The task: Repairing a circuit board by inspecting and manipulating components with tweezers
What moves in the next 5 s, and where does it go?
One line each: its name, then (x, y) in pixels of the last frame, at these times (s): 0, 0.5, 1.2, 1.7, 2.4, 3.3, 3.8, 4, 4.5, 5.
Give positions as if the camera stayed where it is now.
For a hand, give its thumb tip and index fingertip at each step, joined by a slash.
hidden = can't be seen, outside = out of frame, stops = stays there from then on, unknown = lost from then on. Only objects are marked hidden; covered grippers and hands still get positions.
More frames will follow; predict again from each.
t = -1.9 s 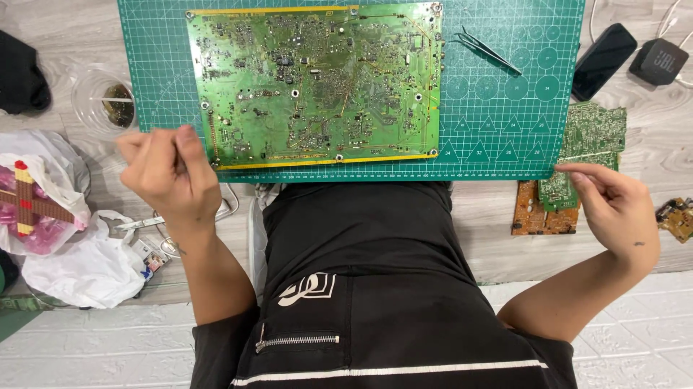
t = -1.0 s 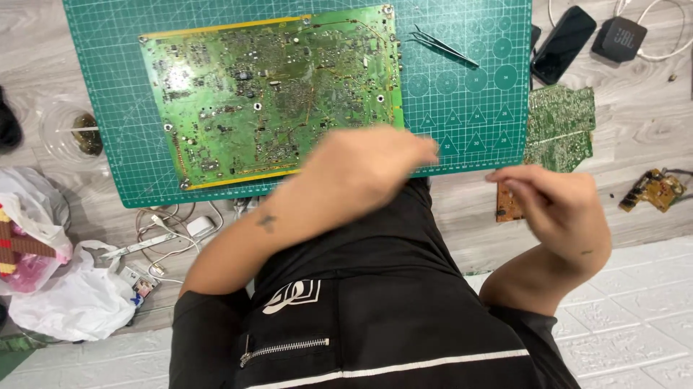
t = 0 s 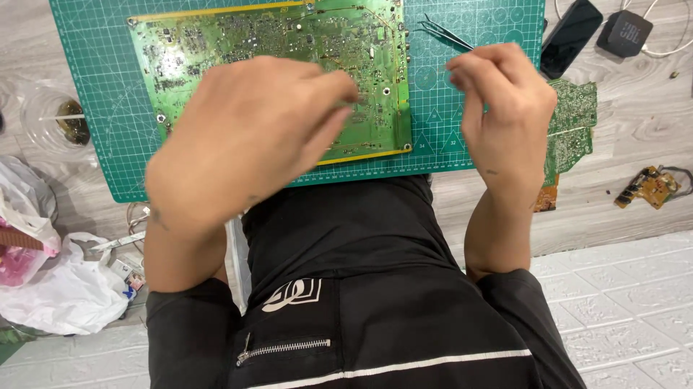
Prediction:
large green circuit board with yellow edges: (276, 70) (276, 70) (276, 70) (276, 70) (277, 81) (282, 85) (285, 80) (286, 73) (275, 41) (275, 39)
left hand: (336, 103)/(330, 101) (325, 71)/(330, 58) (335, 148)/(323, 80) (335, 168)/(325, 159) (349, 162)/(342, 156) (362, 139)/(370, 136) (356, 115)/(360, 120) (354, 91)/(352, 100) (340, 50)/(343, 53) (344, 54)/(346, 52)
right hand: (463, 68)/(450, 65) (428, 71)/(414, 69) (401, 71)/(392, 72) (397, 74)/(386, 75) (404, 65)/(397, 58) (389, 64)/(385, 58) (409, 36)/(410, 19) unknown

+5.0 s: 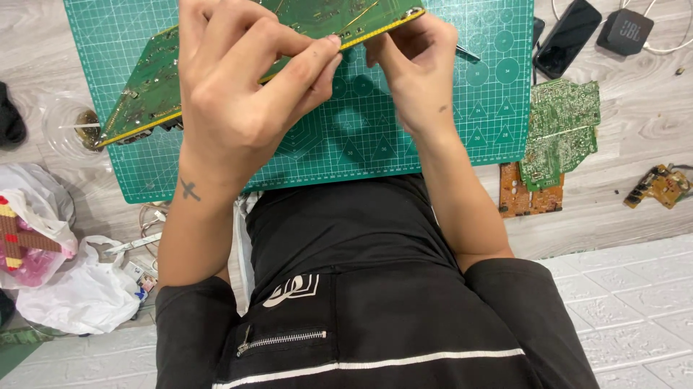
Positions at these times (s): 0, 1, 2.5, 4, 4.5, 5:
large green circuit board with yellow edges: (269, 30) (268, 49) (271, 78) (274, 75) (271, 84) (244, 77)
left hand: (332, 42)/(332, 38) (337, 65)/(339, 64) (354, 139)/(362, 132) (370, 192)/(379, 131) (361, 188)/(369, 153) (323, 117)/(345, 114)
right hand: (368, 31)/(368, 28) (362, 42)/(372, 41) (397, 59)/(393, 47) (387, 76)/(391, 60) (374, 62)/(372, 49) (349, 55)/(354, 48)

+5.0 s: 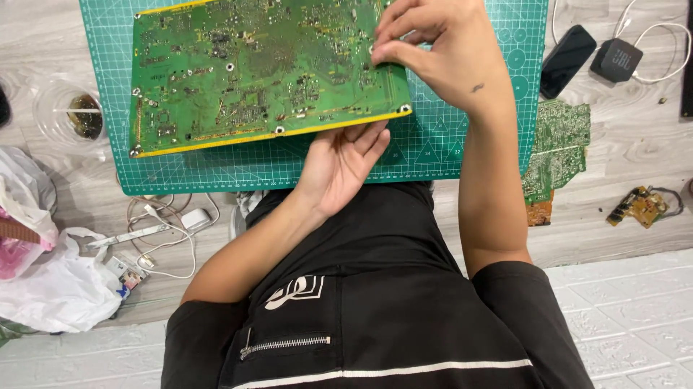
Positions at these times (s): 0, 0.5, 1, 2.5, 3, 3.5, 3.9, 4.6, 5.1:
large green circuit board with yellow edges: (265, 65) (246, 66) (247, 68) (252, 57) (246, 55) (251, 59) stops
thin copper wire: hidden hidden hidden hidden (417, 200) hidden hidden (381, 77) (362, 70)
left hand: (337, 112)/(360, 111) (354, 108)/(361, 102) (349, 113)/(351, 104) (408, 230)/(407, 225) (423, 291)/(426, 287) (439, 266)/(441, 261) (383, 136)/(382, 121) (378, 103)/(375, 75) (365, 79)/(375, 67)
right hand: (373, 51)/(379, 45) (352, 61)/(359, 43) (350, 64)/(360, 50) (389, 69)/(384, 46) (382, 55)/(378, 41) (384, 132)/(387, 131) (445, 78)/(441, 79) (398, 75)/(398, 76) (397, 79)/(375, 73)

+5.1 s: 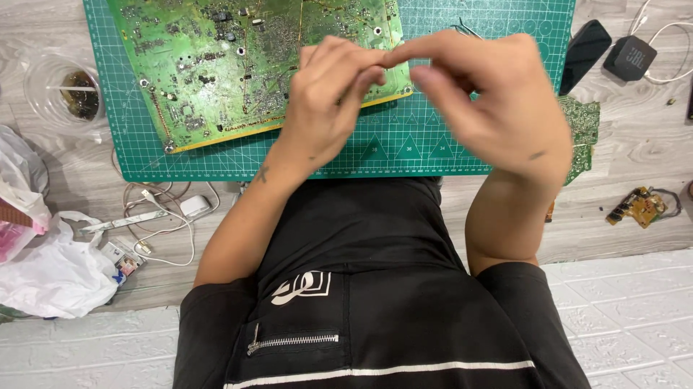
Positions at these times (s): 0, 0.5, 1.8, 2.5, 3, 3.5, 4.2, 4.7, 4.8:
thin copper wire: (384, 63) (382, 62) (407, 43) (399, 37) (394, 40) hidden hidden (212, 66) (207, 70)
left hand: (385, 72)/(397, 60) (370, 70)/(382, 67) (408, 59)/(413, 33) (374, 42)/(371, 41) (378, 40)/(375, 36) (384, 28)/(381, 28) (266, 53)/(255, 46) (210, 77)/(208, 76) (197, 77)/(193, 71)
right hand: (422, 73)/(399, 66) (383, 110)/(375, 99) (415, 40)/(424, 26) (424, 33)/(422, 25) (410, 36)/(410, 28) (413, 39)/(410, 26) (430, 31)/(421, 24) (407, 31)/(408, 24) (406, 29)/(409, 22)

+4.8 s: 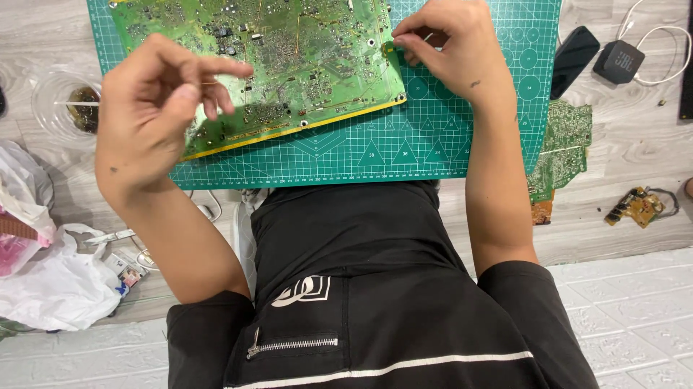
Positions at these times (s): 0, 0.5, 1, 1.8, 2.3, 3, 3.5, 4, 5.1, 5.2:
large green circuit board with yellow edges: (263, 58) (263, 58) (263, 58) (268, 57) (271, 59) (278, 47) (291, 50) stops
thin copper wire: (206, 83) (116, 100) (78, 103) hidden hidden hidden hidden (190, 109) (180, 109) (179, 107)
left hand: (196, 90)/(193, 84) (118, 97)/(111, 97) (81, 99)/(74, 102) (208, 101)/(174, 112) (191, 80)/(164, 114) (190, 84)/(169, 97) (190, 97)/(173, 104) (187, 111)/(174, 108) (167, 106)/(156, 100) (166, 104)/(155, 99)
right hand: (396, 40)/(398, 34) (408, 45)/(395, 38) (392, 89)/(386, 29) (372, 99)/(369, 24) (371, 102)/(374, 29) (377, 112)/(383, 46) (228, 107)/(198, 72) (221, 111)/(212, 95) (215, 113)/(210, 93) (213, 114)/(210, 95)

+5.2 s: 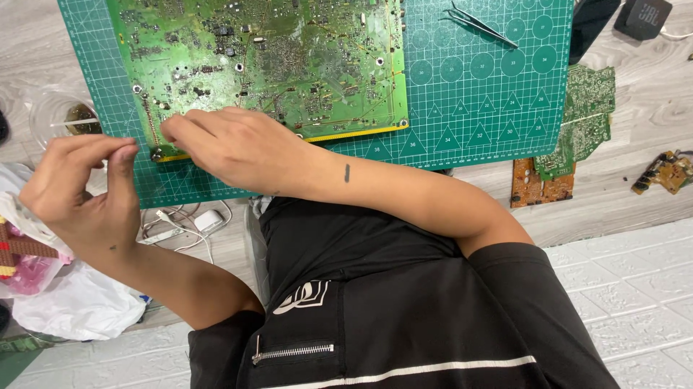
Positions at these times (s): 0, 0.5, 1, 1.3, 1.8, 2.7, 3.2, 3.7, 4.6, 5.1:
thin copper wire: (148, 144) (140, 144) hidden hidden hidden hidden hidden hidden hidden (298, 87)
left hand: (138, 138)/(125, 135) (137, 137)/(127, 139) (100, 162)/(96, 158) (103, 123)/(83, 76) (175, 108)/(126, 71) (124, 136)/(122, 130) (113, 140)/(108, 137) (107, 143)/(117, 111) (214, 122)/(214, 107) (286, 100)/(283, 95)
right hand: (183, 148)/(174, 131) (162, 157)/(161, 144) (148, 171)/(119, 138) (141, 165)/(123, 146) (151, 153)/(124, 133) (146, 147)/(139, 123) (143, 157)/(134, 142) (148, 150)/(125, 111) (318, 71)/(321, 70) (319, 81)/(324, 82)

